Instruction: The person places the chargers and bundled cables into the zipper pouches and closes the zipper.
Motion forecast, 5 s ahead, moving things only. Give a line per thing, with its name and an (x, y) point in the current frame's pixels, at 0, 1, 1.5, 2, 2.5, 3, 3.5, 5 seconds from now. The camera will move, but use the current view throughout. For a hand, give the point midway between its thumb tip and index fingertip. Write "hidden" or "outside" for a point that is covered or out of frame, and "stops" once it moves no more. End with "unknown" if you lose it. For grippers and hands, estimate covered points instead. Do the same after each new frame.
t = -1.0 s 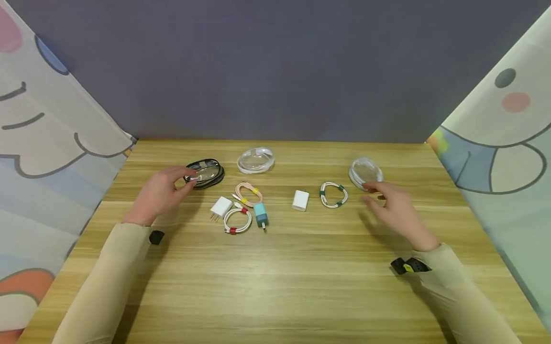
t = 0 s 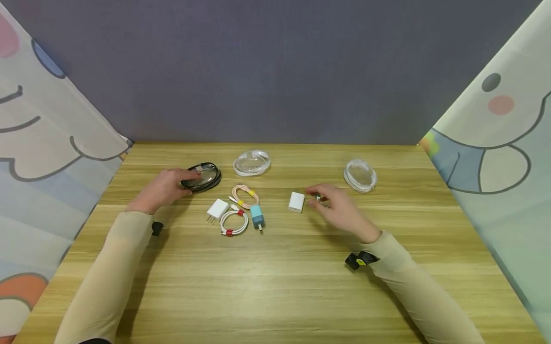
black-rimmed clear zipper pouch: (202, 178) (203, 181) (201, 184) (201, 184) (201, 184) (202, 185) (203, 186) (203, 193)
white charger: (217, 208) (217, 208) (217, 208) (217, 208) (217, 208) (218, 208) (216, 208) (211, 195)
left hand: (190, 187) (191, 192) (190, 195) (189, 198) (189, 196) (190, 194) (188, 193) (183, 195)
right hand: (306, 198) (276, 192) (249, 196) (231, 201) (218, 201) (210, 205) (208, 210) (204, 195)

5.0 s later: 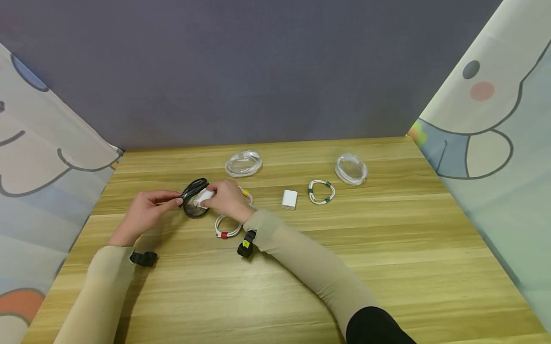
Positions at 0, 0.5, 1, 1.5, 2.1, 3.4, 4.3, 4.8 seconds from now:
white coiled cable with red ties: (228, 226) (228, 226) (228, 226) (228, 226) (229, 225) (232, 218) (211, 198) (203, 197)
right hand: (196, 199) (198, 198) (205, 199) (215, 212) (221, 213) (227, 206) (213, 190) (205, 187)

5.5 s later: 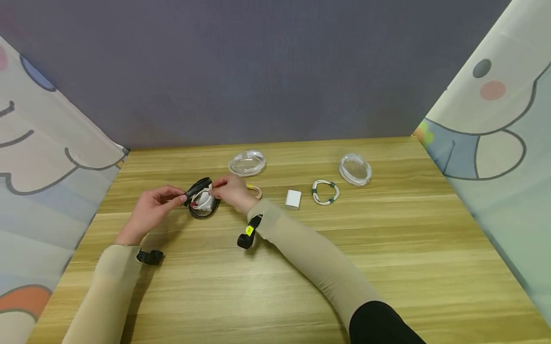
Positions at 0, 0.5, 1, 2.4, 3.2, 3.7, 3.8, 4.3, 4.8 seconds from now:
black-rimmed clear zipper pouch: (201, 198) (203, 198) (205, 199) (221, 221) (254, 240) (269, 241) stops
white charger: (206, 202) (206, 202) (206, 202) (221, 221) (252, 241) (266, 243) stops
white coiled cable with red ties: (202, 200) (204, 199) (206, 200) (223, 220) (256, 239) (271, 241) stops
left hand: (178, 198) (183, 202) (191, 207) (213, 229) (246, 248) (262, 248) stops
right hand: (205, 191) (211, 187) (235, 182) (269, 237) (272, 225) (276, 227) stops

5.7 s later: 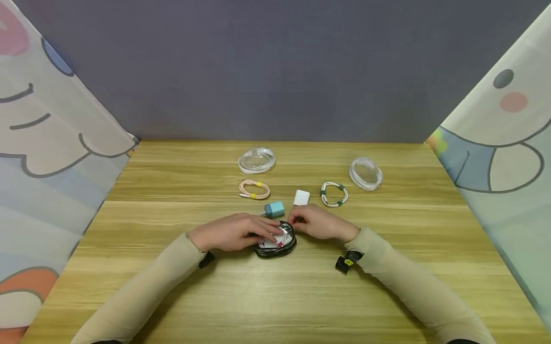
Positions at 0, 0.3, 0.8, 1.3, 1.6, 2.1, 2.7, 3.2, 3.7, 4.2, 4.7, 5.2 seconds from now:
white coiled cable with red ties: (278, 238) (278, 238) (279, 237) (279, 237) (279, 236) (278, 236) (279, 236) (278, 237) (281, 232) (281, 231) (282, 229) (280, 226)
right hand: (290, 230) (291, 233) (291, 226) (290, 226) (291, 225) (294, 228) (301, 242) (299, 251) (297, 243) (295, 242) stops

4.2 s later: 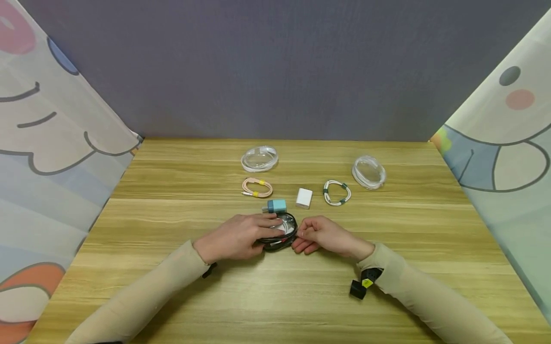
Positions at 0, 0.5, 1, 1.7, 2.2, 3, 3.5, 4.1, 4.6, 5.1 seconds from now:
right hand: (298, 240) (296, 239) (297, 237) (297, 228) (296, 237) (295, 239) (298, 227) (299, 227) (301, 235) (299, 250)

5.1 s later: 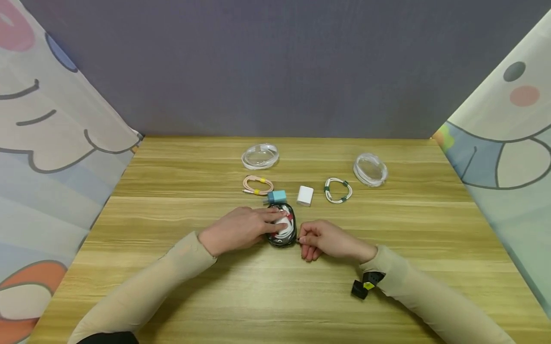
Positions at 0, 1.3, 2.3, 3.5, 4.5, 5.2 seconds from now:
right hand: (301, 248) (302, 222) (308, 227) (309, 228) (311, 229) (310, 237)

